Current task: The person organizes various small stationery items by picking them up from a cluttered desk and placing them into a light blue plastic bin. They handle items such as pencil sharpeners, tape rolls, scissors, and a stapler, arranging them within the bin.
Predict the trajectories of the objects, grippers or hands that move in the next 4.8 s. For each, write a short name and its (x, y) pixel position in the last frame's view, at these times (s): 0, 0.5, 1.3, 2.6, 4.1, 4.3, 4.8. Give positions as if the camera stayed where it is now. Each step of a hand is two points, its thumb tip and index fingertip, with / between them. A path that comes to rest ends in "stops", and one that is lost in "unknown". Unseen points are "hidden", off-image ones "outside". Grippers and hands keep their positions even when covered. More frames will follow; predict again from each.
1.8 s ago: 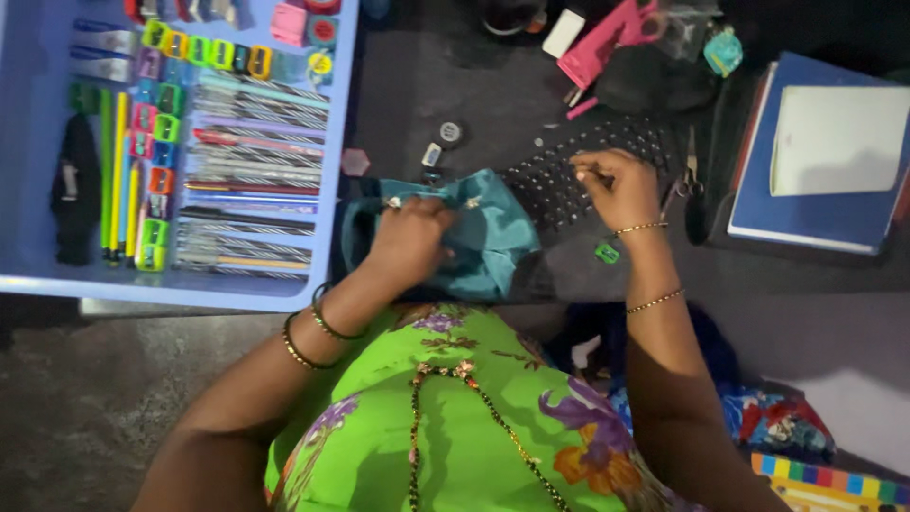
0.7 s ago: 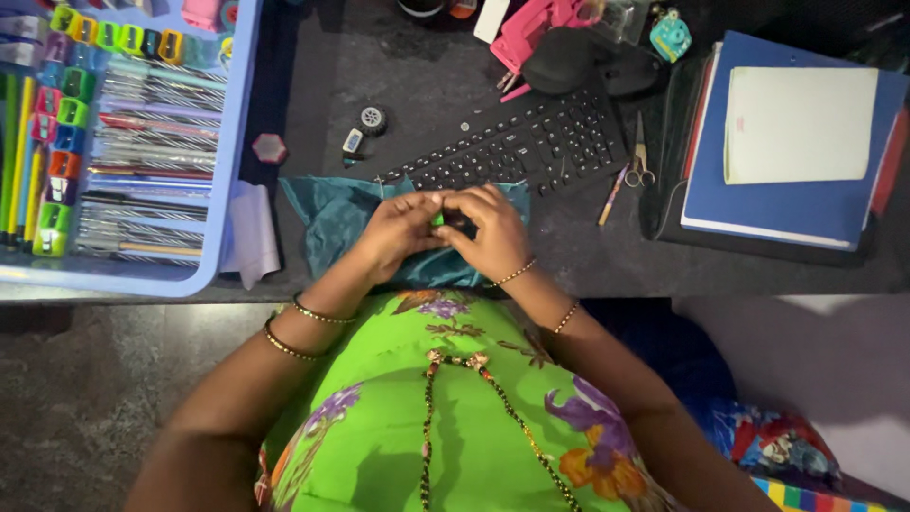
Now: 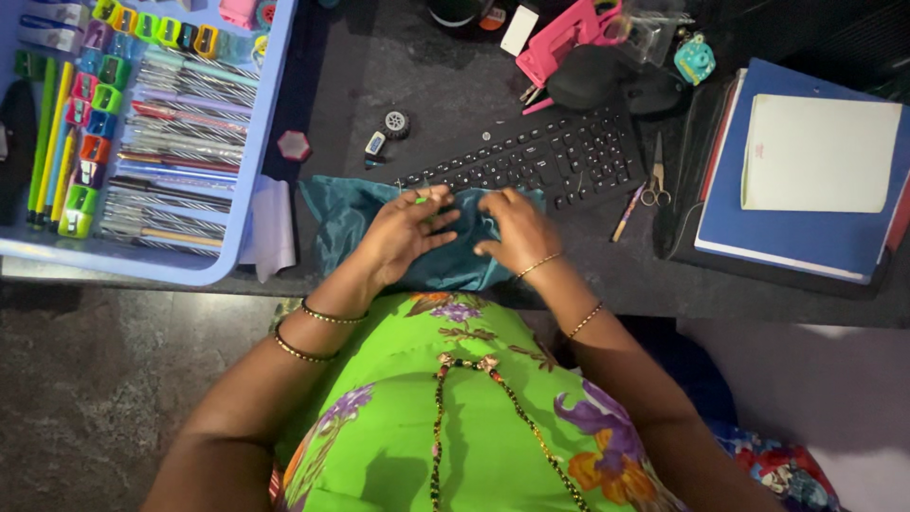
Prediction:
teal cloth: (448, 249) (436, 232) (461, 247) (467, 280) stops
green pencil sharpener: (422, 201) (445, 210) (475, 213) (415, 212) (387, 75) (386, 61) (378, 88)
left hand: (435, 195)/(447, 191) (457, 215)/(461, 213) (486, 230)/(482, 202) (439, 225)/(425, 202) (419, 142)/(406, 126) (416, 140)/(405, 113) (412, 143)/(401, 109)
right hand: (483, 245)/(486, 218) (463, 210)/(459, 199) (498, 218)/(488, 210) (451, 214)/(445, 193) (416, 90)/(407, 64) (422, 74)/(410, 46) (405, 106)/(400, 75)

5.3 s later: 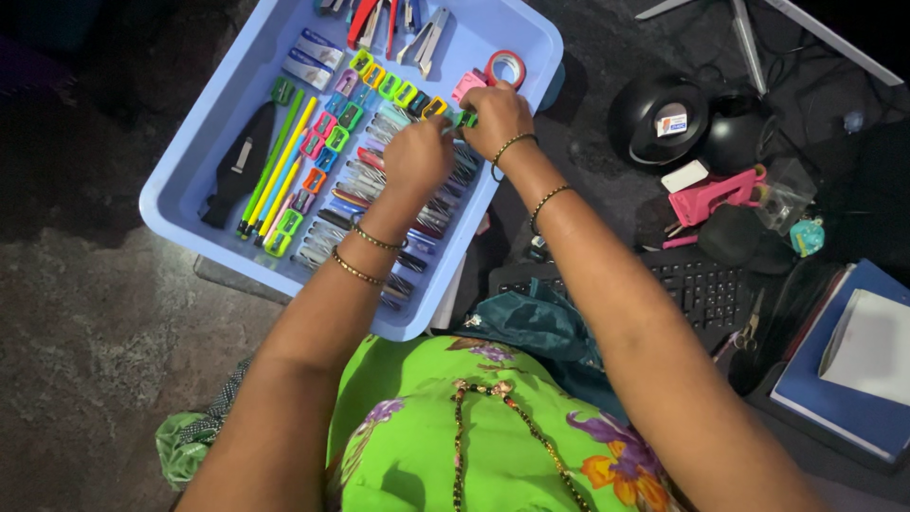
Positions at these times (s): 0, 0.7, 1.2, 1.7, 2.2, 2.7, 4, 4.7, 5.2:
teal cloth: (540, 330) (540, 330) (540, 330) (540, 330) (540, 330) (540, 330) (515, 341) (529, 326) (528, 334)
green pencil sharpener: (466, 118) (465, 129) (463, 130) (385, 106) stops
black pencil sharpener: (539, 256) (539, 256) (539, 256) (539, 256) (539, 256) hidden (506, 240) (521, 239) (511, 243)
left hand: (450, 137)/(447, 126) (443, 136)/(432, 123) (440, 140)/(430, 124) (454, 154)/(454, 135) (545, 236)/(545, 226) (525, 229)/(494, 210) (512, 251)/(509, 224) (521, 249)/(517, 229) (516, 249)/(518, 226)
right hand: (460, 134)/(464, 108) (459, 140)/(463, 119) (453, 146)/(456, 120) (495, 118)/(499, 110) (628, 204)/(627, 198) (535, 264)/(540, 246) (533, 237)/(531, 234) (540, 237)/(544, 232) (536, 256)/(521, 238)

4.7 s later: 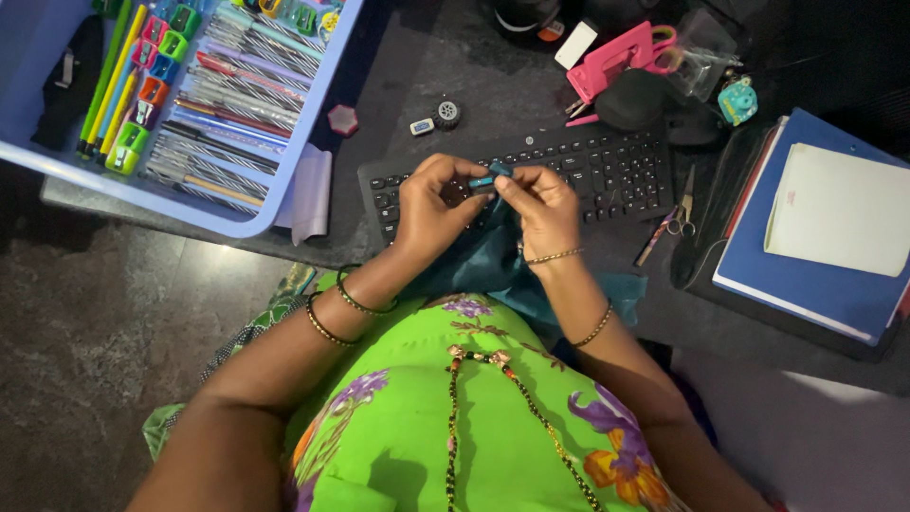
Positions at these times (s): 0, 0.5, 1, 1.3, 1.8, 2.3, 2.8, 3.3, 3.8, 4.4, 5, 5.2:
teal cloth: (491, 263) (487, 266) (487, 267) (502, 257) (501, 266) (501, 260) (509, 248) (456, 266) (449, 278) stops
black pencil sharpener: (482, 182) (472, 188) (476, 187) (484, 183) (485, 183) (475, 183) (469, 177) (415, 191) (351, 195) (322, 167) (339, 134) (357, 105)
left hand: (485, 196)/(479, 175) (480, 197)/(480, 172) (479, 200)/(479, 175) (489, 199)/(482, 172) (493, 196)/(488, 177) (486, 196)/(481, 176) (481, 192)/(478, 170) (454, 198)/(444, 168) (416, 204)/(398, 179) (392, 180)/(373, 160) (396, 167)/(392, 132) (400, 150)/(397, 118)
right hand: (503, 183)/(507, 178) (499, 201)/(482, 182) (507, 201)/(484, 187) (526, 177)/(521, 169) (511, 185)/(513, 178) (509, 226)/(511, 213) (527, 194)/(504, 164) (480, 188)/(468, 157) (419, 202)/(408, 161) (394, 177)/(384, 139) (412, 148)/(400, 108) (417, 123)/(406, 80)

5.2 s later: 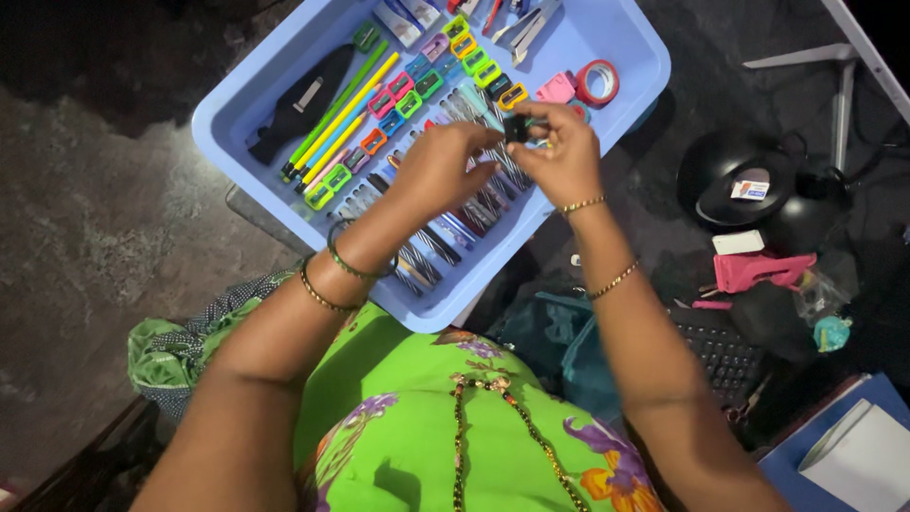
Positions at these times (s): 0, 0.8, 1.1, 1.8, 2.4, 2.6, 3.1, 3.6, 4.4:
teal cloth: (562, 338) (562, 338) (562, 338) (562, 338) (562, 338) (562, 338) (562, 338) (562, 338) (508, 204)
black pencil sharpener: (516, 129) (529, 54) (525, 49) (533, 55) (532, 50) outside stops
left hand: (495, 171)/(502, 141) (486, 129)/(496, 84) (488, 127)/(492, 87) (492, 125)/(493, 93) (496, 117)/(507, 93) (508, 111)/(507, 100) (503, 120)/(507, 112) (496, 155)/(510, 138) (479, 121)/(491, 111)
right hand: (511, 149)/(517, 107) (521, 80)/(513, 53) (519, 84)/(508, 54) (516, 89)/(510, 69) (521, 68)/(506, 60) (535, 69)/(515, 62) (552, 107)/(531, 98) (567, 159)/(558, 145) (490, 194)/(504, 162)

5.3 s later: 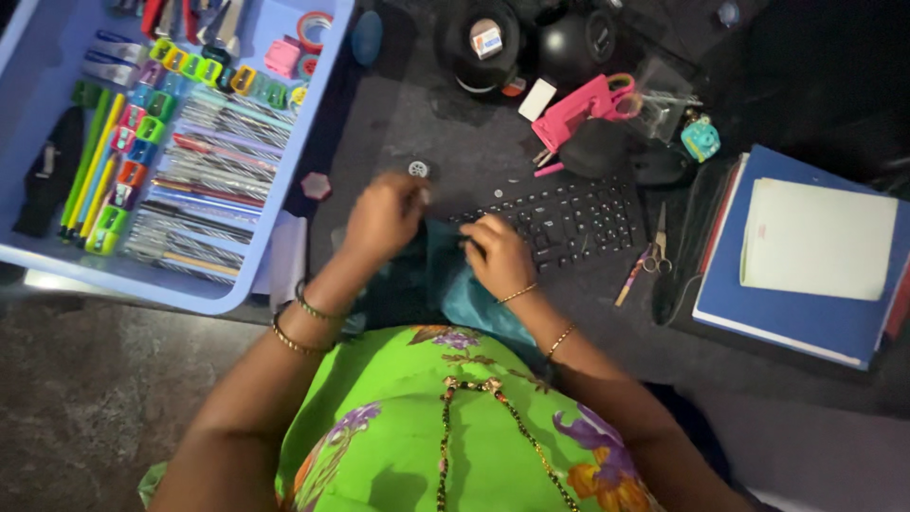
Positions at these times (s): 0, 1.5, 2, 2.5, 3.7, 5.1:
teal cloth: (448, 280) (474, 304) (454, 280) stops
small white eraser: hidden (438, 266) (408, 233) (328, 159) (320, 68) (245, 35)
small black wheel-shaped item: (418, 171) (418, 171) (418, 171) hidden hidden (425, 150)
left hand: (423, 200)/(422, 188) (458, 260)/(462, 238) (432, 236)/(437, 216) (400, 192)/(401, 161) (355, 142)/(367, 120) (355, 132)/(366, 111)
right hand: (464, 245)/(463, 226) (469, 249)/(480, 237) (474, 228)/(479, 208) (407, 194)/(404, 173) (387, 106)/(385, 98) (462, 164)/(465, 140)

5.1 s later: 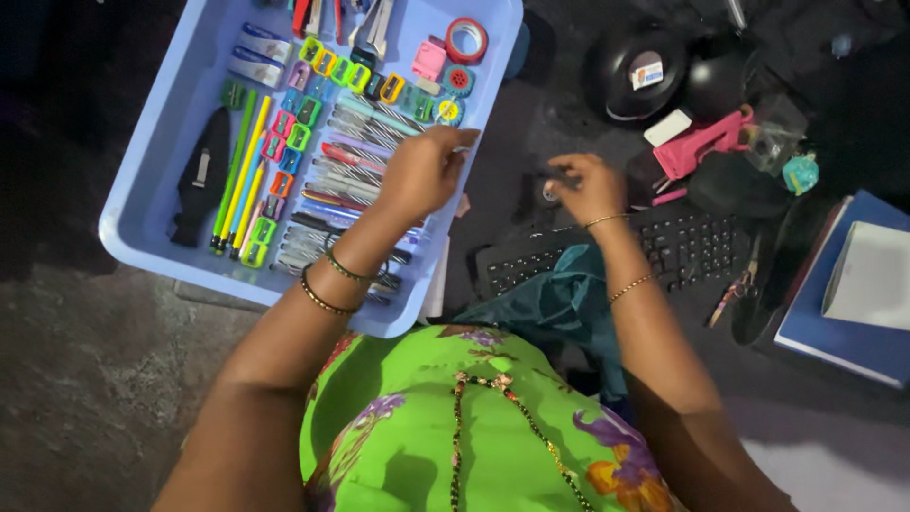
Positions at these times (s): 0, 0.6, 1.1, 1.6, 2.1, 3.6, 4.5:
teal cloth: (557, 302) (557, 302) (536, 279) (522, 272) (509, 277) (526, 303) (526, 303)
small black wheel-shaped item: (550, 191) (502, 220) (484, 216) (486, 221) (493, 214) (524, 227) (476, 42)
left hand: (459, 158)/(473, 136) (493, 189)/(520, 189) (468, 189)/(507, 193) (465, 186)/(502, 187) (464, 180)/(496, 181) (500, 206)/(506, 179) (446, 68)/(455, 52)
right hand: (549, 187)/(554, 162) (515, 228)/(524, 180) (545, 208)/(550, 199) (493, 235)/(482, 220) (503, 216)/(501, 189) (509, 239)/(515, 191) (472, 73)/(478, 31)

